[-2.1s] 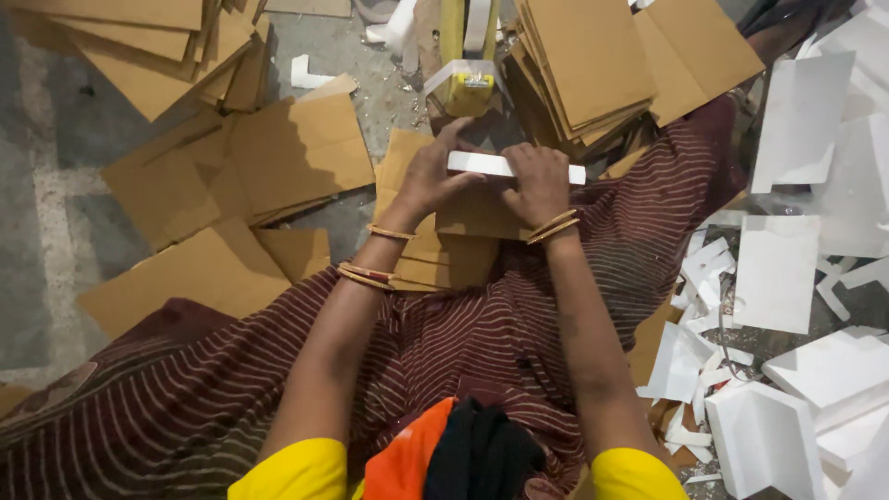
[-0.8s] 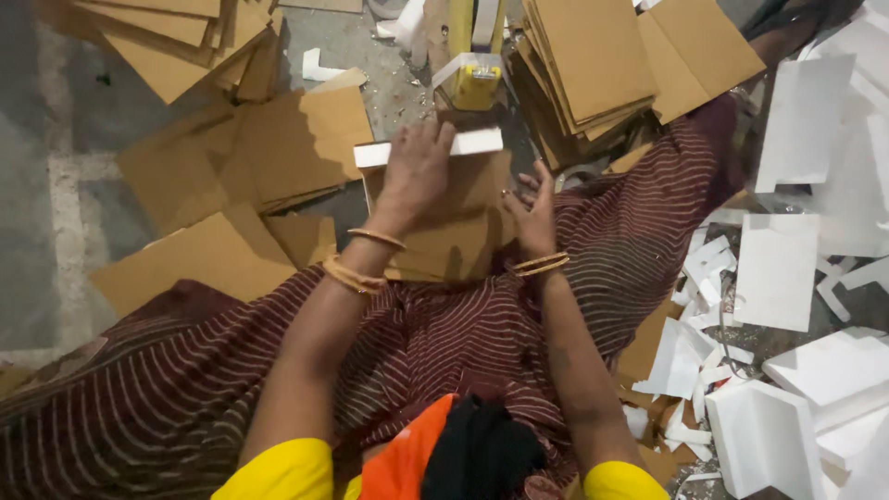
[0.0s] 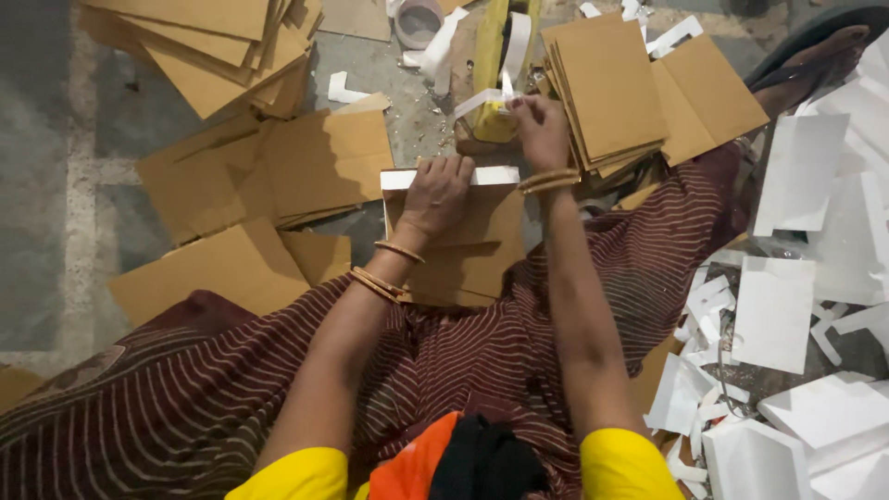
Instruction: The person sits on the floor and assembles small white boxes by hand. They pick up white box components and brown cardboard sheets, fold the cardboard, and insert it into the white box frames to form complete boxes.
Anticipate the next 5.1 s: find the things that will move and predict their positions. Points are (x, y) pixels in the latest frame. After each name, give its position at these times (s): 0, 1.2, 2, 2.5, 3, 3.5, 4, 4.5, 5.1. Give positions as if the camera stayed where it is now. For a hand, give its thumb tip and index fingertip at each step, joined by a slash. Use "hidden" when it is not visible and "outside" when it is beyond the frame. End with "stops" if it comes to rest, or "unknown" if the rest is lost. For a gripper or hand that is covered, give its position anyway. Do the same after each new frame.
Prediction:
white foam corner piece lined with cardboard: (454, 200) (455, 201) (462, 219) (467, 208) (524, 204) (523, 208) (532, 193) (534, 192) (524, 208)
left hand: (461, 182)/(464, 166) (463, 193)/(468, 172) (469, 212)/(487, 180) (470, 202)/(484, 182) (458, 198)/(460, 168) (464, 191)/(469, 159) (471, 181)/(476, 148) (484, 184)/(479, 156) (460, 179)/(471, 158)
right hand: (517, 103)/(510, 108) (524, 189)/(523, 170) (510, 199)/(502, 193) (515, 219)/(520, 187) (587, 187)/(581, 156) (519, 109)/(516, 112) (491, 196)/(489, 191) (493, 201)/(497, 195) (503, 152)/(499, 145)

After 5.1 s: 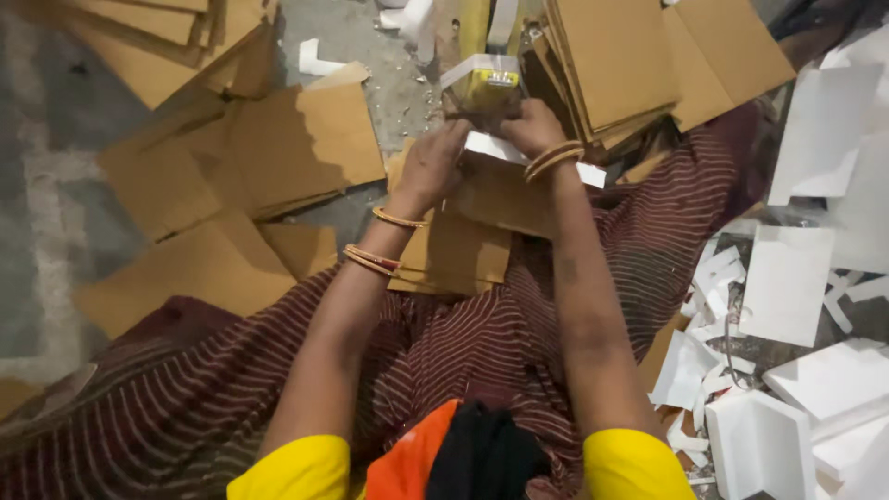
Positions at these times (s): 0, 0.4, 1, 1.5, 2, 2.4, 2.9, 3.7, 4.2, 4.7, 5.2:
white foam corner piece lined with cardboard: (522, 182) (515, 190) (515, 189) (523, 191) (589, 147) (604, 57) hidden hidden hidden hidden hidden
white L-shaped foam piece: (786, 285) (786, 285) (786, 285) (786, 285) (786, 285) (786, 285) (786, 285) (786, 285) (786, 285) (787, 270) (619, 174)
brown creased cardboard sheet: (444, 236) (444, 236) (444, 236) (444, 236) (444, 236) (444, 236) (444, 236) (501, 231) (501, 235) (487, 241) (484, 205)
left hand: (453, 153)/(464, 130) (453, 179)/(455, 157) (461, 180)/(462, 146) (492, 156)/(499, 142) (504, 182)/(482, 100) (457, 213)/(443, 171) (467, 212)/(466, 170) (460, 211)/(474, 153) (461, 213)/(474, 155) (455, 221)/(464, 159) (457, 147)/(467, 115)
right hand: (498, 121)/(494, 114) (496, 148)/(501, 134) (546, 188)/(544, 151) (550, 191)/(546, 154) (628, 192)/(648, 171) (615, 153)/(602, 146) (500, 211)/(491, 173) (784, 298)/(794, 292) (790, 288)/(880, 301) (752, 289)/(834, 282) (616, 275)/(641, 260)

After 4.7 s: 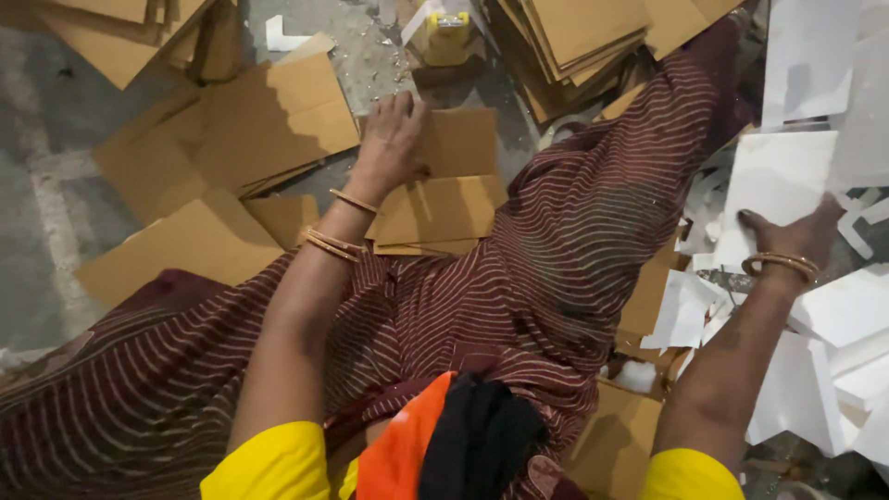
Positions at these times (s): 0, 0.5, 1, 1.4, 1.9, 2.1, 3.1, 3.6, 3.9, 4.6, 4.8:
white L-shaped foam piece: (778, 197) (573, 101) (438, 154) (439, 138) (438, 146) (434, 145) (442, 139) stops
brown creased cardboard sheet: (439, 176) (428, 137) (426, 91) (446, 84) (443, 100) (440, 96) (446, 85) (446, 75) stops
brown creased cardboard sheet: (590, 21) (590, 21) (590, 21) (590, 21) (590, 21) (590, 21) (590, 21) (590, 21) (590, 21) outside outside
left hand: (424, 173)/(422, 107) (415, 97)/(418, 60) (411, 90)/(410, 78) (420, 131)/(424, 103) (435, 142)/(438, 112) (405, 142)/(395, 112) (442, 134)/(431, 101) stops
right hand: (741, 221)/(827, 202) (579, 204)/(598, 182) (462, 191)/(421, 164) (435, 190)/(426, 150) (498, 142)/(489, 93) (497, 139)/(493, 101) (488, 110)/(492, 83) (612, 15)/outside (603, 9)/outside (557, 42)/(596, 1) (568, 33)/(589, 2)

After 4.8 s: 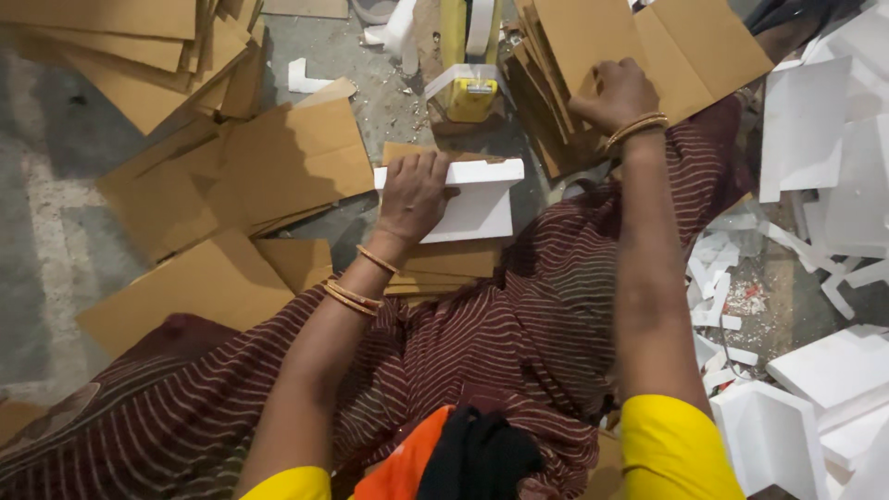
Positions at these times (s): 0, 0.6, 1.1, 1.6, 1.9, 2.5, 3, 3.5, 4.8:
white L-shaped foam piece: (451, 196) (446, 195) (450, 181) (452, 188) (458, 173) (452, 175) (443, 182) (445, 178) (422, 171)
brown creased cardboard sheet: (590, 49) (606, 49) (481, 261) (495, 276) (462, 241) (439, 218) (440, 218) (439, 216) (431, 209)
left hand: (458, 193)/(446, 160) (446, 188)/(440, 163) (445, 192)/(435, 169) (443, 200)/(441, 173) (443, 190)/(448, 169) (448, 185)/(439, 165) (421, 190)/(427, 172) (403, 206)/(401, 163) (425, 177)/(430, 142)
right hand: (576, 102)/(596, 74) (612, 107)/(614, 75) (524, 298)/(501, 282) (527, 318)/(509, 305) (497, 282)/(470, 265) (459, 247)/(443, 215) (497, 210)/(515, 180) (483, 198)/(498, 156) (459, 191)/(475, 159)

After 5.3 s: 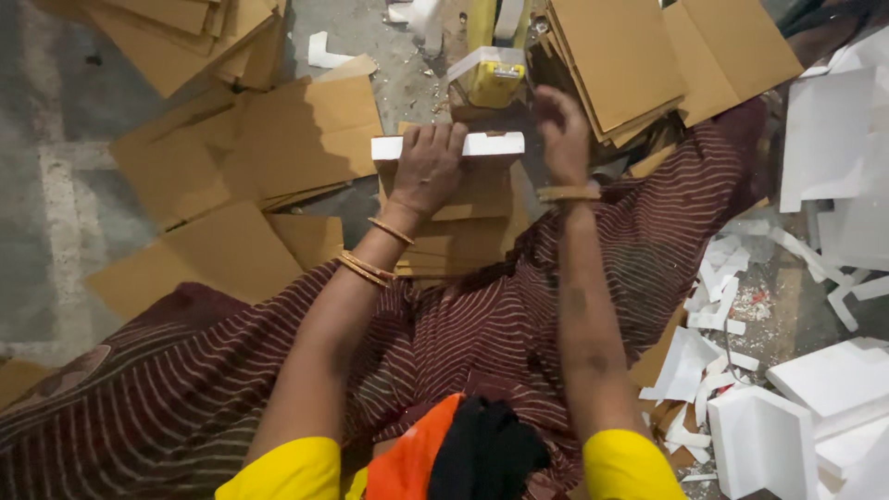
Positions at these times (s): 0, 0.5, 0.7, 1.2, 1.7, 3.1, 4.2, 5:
white L-shaped foam piece: (449, 147) (445, 145) (446, 140) (447, 140) (449, 143) (458, 161) (520, 151) (531, 141)
brown creased cardboard sheet: (456, 187) (455, 187) (455, 187) (455, 188) (456, 191) (461, 204) (500, 190) (521, 182)
strip of clear tape: hidden (515, 99) (500, 147) hidden hidden hidden hidden hidden
left hand: (458, 150)/(459, 128) (454, 149)/(456, 129) (461, 160)/(456, 129) (465, 164)/(460, 127) (453, 156)/(459, 128) (458, 168)/(473, 144) (465, 154)/(472, 127) (488, 154)/(472, 122)
right hand: (539, 120)/(536, 88) (515, 130)/(512, 132) (501, 169)/(497, 167) (502, 168)/(502, 173) (522, 163)/(523, 135) (511, 190)/(519, 155) (484, 172)/(482, 165) (482, 173)/(476, 175)

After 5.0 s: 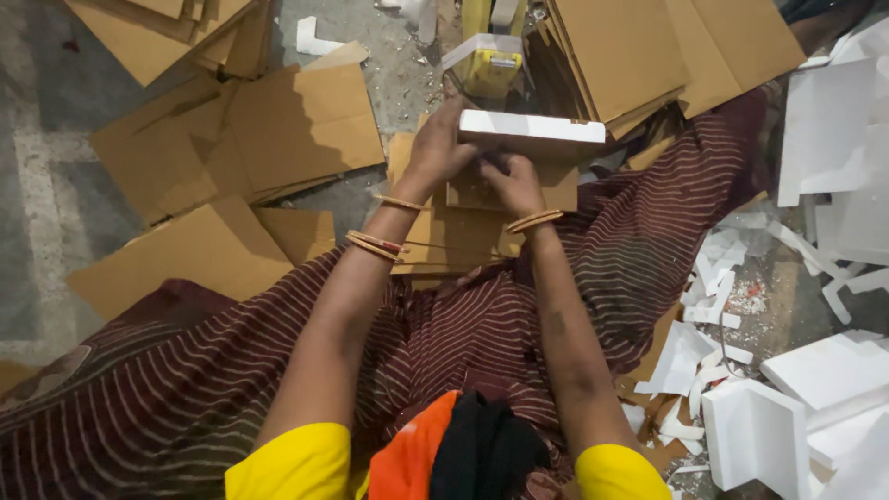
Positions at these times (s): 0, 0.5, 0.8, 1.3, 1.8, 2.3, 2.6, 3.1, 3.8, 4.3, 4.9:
white L-shaped foam piece: (531, 131) (534, 130) (530, 151) (527, 157) (533, 154) (480, 119) (450, 131) (452, 134) (452, 129) (453, 133) (467, 155)
brown creased cardboard sheet: (520, 172) (512, 171) (509, 188) (507, 196) (508, 190) (496, 153) (461, 173) (464, 177) (460, 174) (462, 176) (468, 196)
strip of clear tape: hidden hidden hidden hidden hidden hidden hidden (508, 36) (521, 128) hidden hidden
left hand: (487, 143)/(471, 111) (458, 148)/(465, 107) (454, 153)/(467, 128) (453, 167)/(459, 134) (470, 173)/(458, 129) (453, 129)/(463, 102) (444, 136)/(449, 115) (447, 140)/(452, 125) (450, 143)/(455, 119) (448, 147)/(457, 121) (456, 167)/(475, 141)
right hand: (480, 163)/(474, 165) (496, 87)/(496, 93) (503, 118)/(498, 110) (533, 128)/(537, 126) (538, 171)/(538, 135) (514, 192)/(533, 163) (542, 145)/(551, 120) (513, 66)/(510, 70) (510, 155)/(518, 151) (511, 94)/(503, 103) (517, 155)/(508, 147)

